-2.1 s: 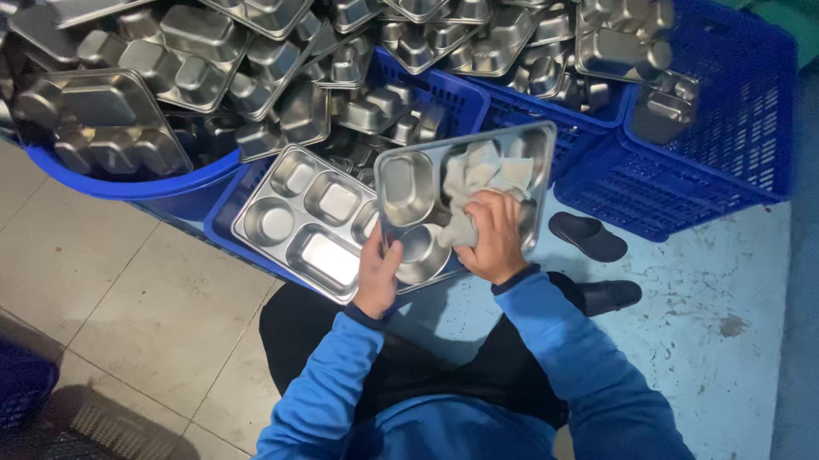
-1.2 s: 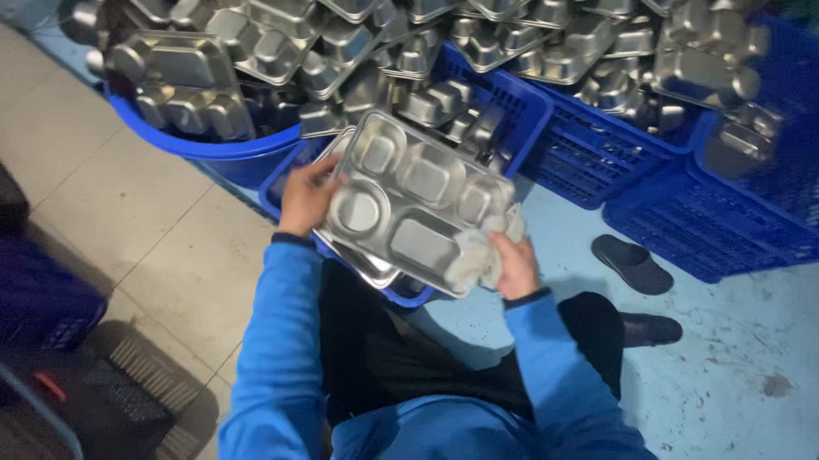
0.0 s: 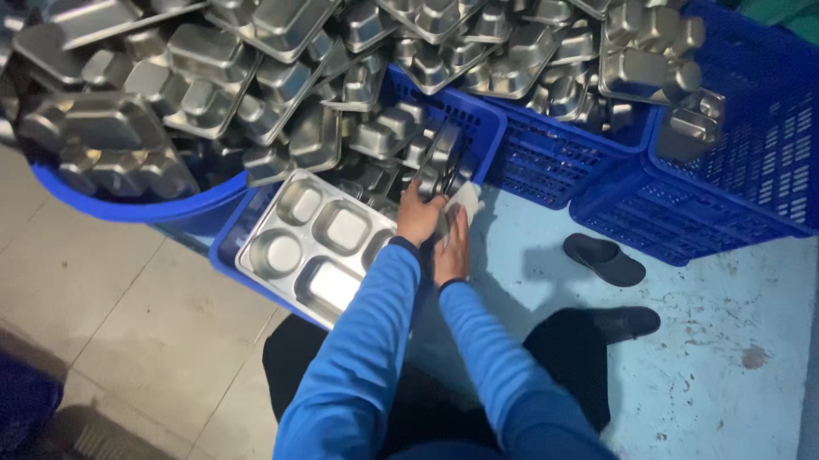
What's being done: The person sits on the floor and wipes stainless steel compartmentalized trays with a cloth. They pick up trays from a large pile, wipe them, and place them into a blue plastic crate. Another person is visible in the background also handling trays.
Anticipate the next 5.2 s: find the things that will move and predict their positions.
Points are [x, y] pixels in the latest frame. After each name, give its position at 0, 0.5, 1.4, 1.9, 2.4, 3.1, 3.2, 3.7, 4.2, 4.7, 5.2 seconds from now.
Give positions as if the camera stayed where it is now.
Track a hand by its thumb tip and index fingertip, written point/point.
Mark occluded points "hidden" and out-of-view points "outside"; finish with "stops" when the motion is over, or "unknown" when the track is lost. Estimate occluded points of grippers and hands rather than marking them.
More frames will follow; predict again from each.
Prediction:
grey wiping cloth: [463, 204] [462, 196] [462, 196] [545, 157] [558, 146] [562, 214] [548, 203] [477, 245] [422, 294] [430, 252] [465, 201]
steel compartment tray: [439, 160] [446, 138] [419, 174] [464, 200] [480, 202] [456, 197] [457, 200] [439, 229] [328, 234] [296, 261] [332, 254]
left hand: [443, 198]/[418, 179] [431, 161]/[426, 169] [359, 203]/[381, 193] [396, 232]/[410, 227] [444, 273]/[437, 282] [382, 259]/[396, 218] [392, 265]/[400, 215] [369, 279]/[378, 228] [261, 252]/[253, 234] [245, 269]/[181, 268] [446, 230]/[429, 202]
right hand: [441, 240]/[454, 210] [442, 239]/[448, 206] [437, 245]/[441, 213] [552, 152]/[536, 142] [565, 143]/[545, 122] [542, 207]/[565, 211] [525, 220]/[549, 193] [495, 241]/[503, 222] [407, 244]/[420, 226] [456, 229]/[452, 218] [471, 221]/[481, 196]

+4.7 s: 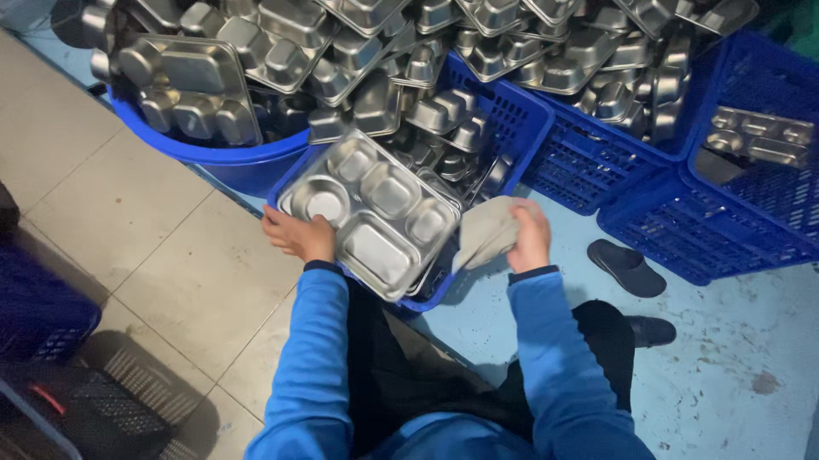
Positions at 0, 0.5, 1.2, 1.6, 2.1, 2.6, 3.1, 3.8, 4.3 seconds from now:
grey wiping cloth: [486, 233] [525, 191] [533, 195] [536, 200] [530, 242] [593, 174] [555, 225] [601, 200] [600, 242]
steel compartment tray: [371, 213] [412, 201] stops
steel compartment tray: [490, 181] [490, 181] [518, 158] [523, 137] [536, 134] [624, 185] [562, 154] [568, 176] [537, 182]
left hand: [317, 220]/[265, 210] [506, 212]/[493, 186] [520, 166]/[512, 166] [506, 144]/[509, 158] [488, 138]/[508, 149] [525, 183]/[549, 195] [490, 170]/[512, 186] [486, 182]/[509, 189] [441, 186]/[465, 178]
right hand: [515, 213]/[513, 203] [528, 211]/[541, 189] [499, 215]/[513, 194] [497, 217]/[511, 194] [546, 226]/[548, 213] [559, 229]/[564, 189] [518, 260]/[540, 224] [564, 221]/[598, 173] [625, 223]/[639, 217]

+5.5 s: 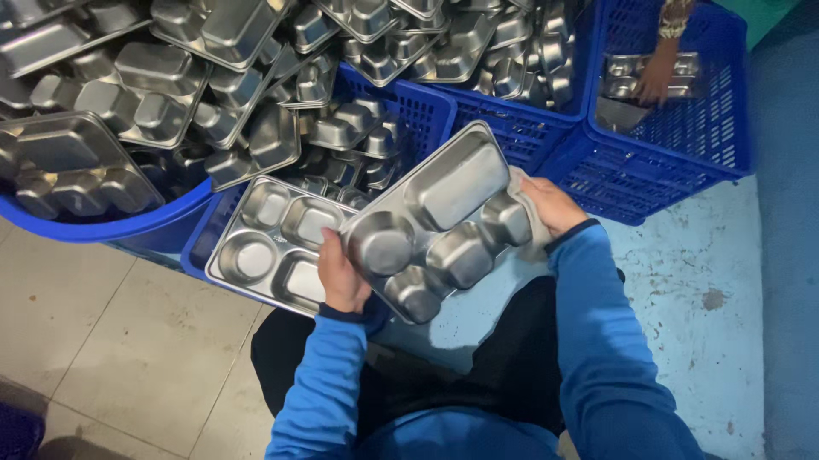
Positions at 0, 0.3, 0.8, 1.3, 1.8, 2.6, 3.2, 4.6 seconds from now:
grey wiping cloth: [531, 217] [544, 215] [481, 218] [552, 215] [512, 262] [444, 232] [422, 229] [428, 200]
steel compartment tray: [438, 224] [451, 203] [441, 230] [436, 198] [423, 205] [372, 219] [391, 228] [386, 201]
left hand: [326, 234]/[350, 227] [328, 223]/[364, 206] [317, 219]/[335, 229] [347, 210]/[370, 193] [341, 216]/[360, 200] [314, 245]/[315, 227] [337, 237]/[334, 214] [304, 222]/[327, 206]
right hand: [519, 177]/[503, 188] [561, 197]/[547, 186] [561, 206]/[511, 197] [528, 212]/[535, 194] [510, 218]/[509, 210] [409, 263]/[424, 242] [423, 256]/[418, 229] [422, 237]/[410, 223]

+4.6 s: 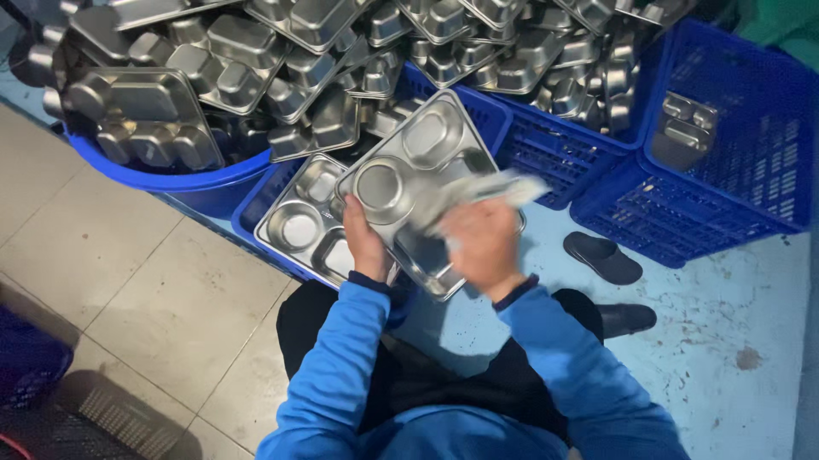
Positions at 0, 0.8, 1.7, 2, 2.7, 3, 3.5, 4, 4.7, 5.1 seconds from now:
grey wiping cloth: [473, 195] [494, 189] [466, 263] [467, 253] [501, 195] [466, 192] [460, 192] [462, 229] [681, 221] [623, 260]
steel compartment tray: [429, 192] [351, 199] [339, 228] stops
steel compartment tray: [390, 115] [390, 115] [390, 115] [390, 115] [390, 115] [390, 115] [420, 63] [434, 79] [615, 231] [539, 244]
left hand: [347, 195]/[370, 186] [276, 190]/[289, 178] [459, 255]/[455, 232] [457, 238]/[445, 233] [455, 221]/[452, 201] [399, 162]/[395, 162] [408, 163]/[403, 156] [438, 199]/[441, 188] [444, 218]/[435, 192] [409, 221]/[435, 210]
right hand: [459, 231]/[452, 214] [510, 208]/[511, 177] [479, 240]/[472, 230] [476, 247]/[484, 242] [487, 211]/[502, 192] [448, 220]/[448, 203] [442, 221]/[443, 204] [475, 205]/[471, 192] [659, 254]/[639, 227] [602, 265]/[607, 244]

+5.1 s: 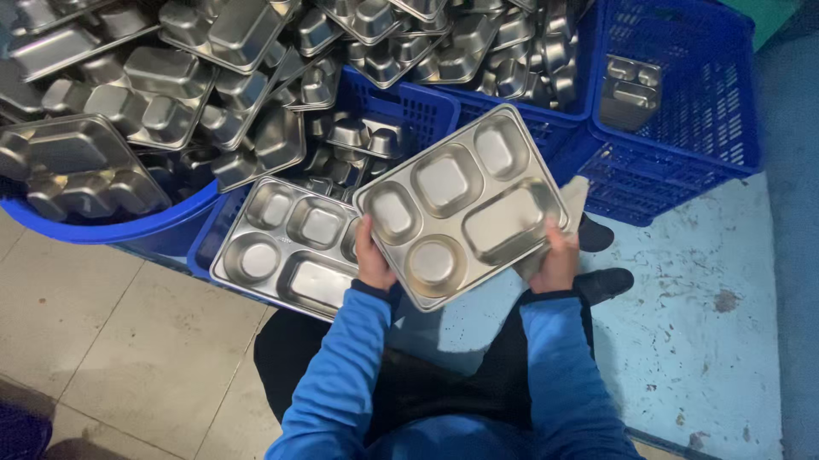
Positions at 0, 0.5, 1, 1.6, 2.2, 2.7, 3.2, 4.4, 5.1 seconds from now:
grey wiping cloth: [566, 215] [408, 276] [457, 219] [435, 187] [450, 186] [464, 186] [481, 170] [523, 214] [421, 247]
steel compartment tray: [461, 207] [337, 212] [290, 242] stops
steel compartment tray: [366, 137] [366, 137] [366, 137] [378, 137] [409, 136] [391, 152] [430, 165] [419, 189] [288, 196]
left hand: [363, 214]/[387, 200] [284, 236]/[246, 206] [343, 245]/[319, 215] [395, 155]/[388, 154] [397, 173]/[396, 158] [390, 208]/[394, 188] [397, 224]/[410, 207] [353, 226]/[358, 227] [337, 247]/[307, 209]
right hand: [548, 223]/[550, 202] [398, 256]/[407, 229] [464, 216]/[460, 205] [424, 209]/[422, 199] [415, 198]/[412, 194] [462, 212]/[457, 212] [483, 184]/[487, 157] [517, 200]/[524, 172] [422, 228]/[419, 217]

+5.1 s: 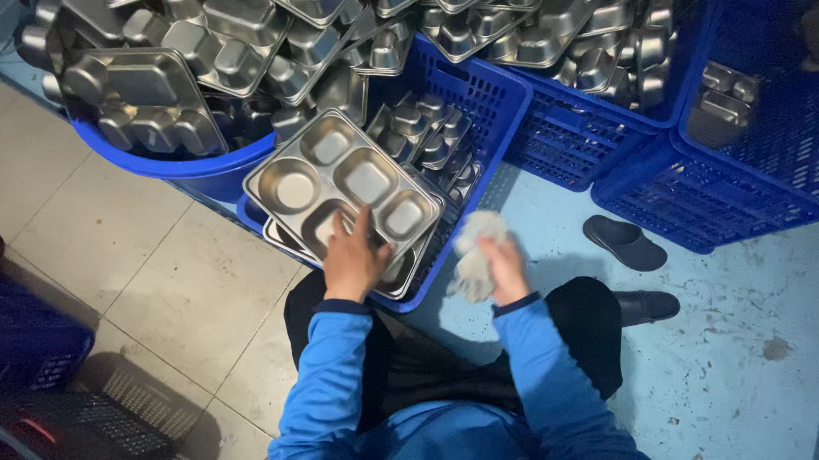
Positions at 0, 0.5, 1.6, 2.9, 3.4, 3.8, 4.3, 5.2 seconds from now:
grey wiping cloth: [476, 256] [503, 160] [480, 179] [474, 193] [560, 201] [555, 217] [545, 226] [566, 210]
steel compartment tray: [343, 192] [359, 214] stops
steel compartment tray: [403, 128] [403, 128] [417, 123] [469, 62] [473, 155] [510, 154] [537, 159] [494, 161]
left hand: [392, 249]/[364, 207] [441, 212]/[417, 184] [421, 154]/[397, 125] [463, 126]/[445, 71] [419, 187]/[432, 148] [454, 181]/[475, 137] [484, 194]/[489, 139] [433, 191]/[449, 162]
right hand: [480, 236]/[475, 224] [505, 173]/[518, 150] [468, 196]/[468, 175] [460, 203]/[460, 195] [596, 209]/[567, 181] [573, 199]/[564, 188] [574, 206]/[560, 196] [546, 215]/[557, 204]

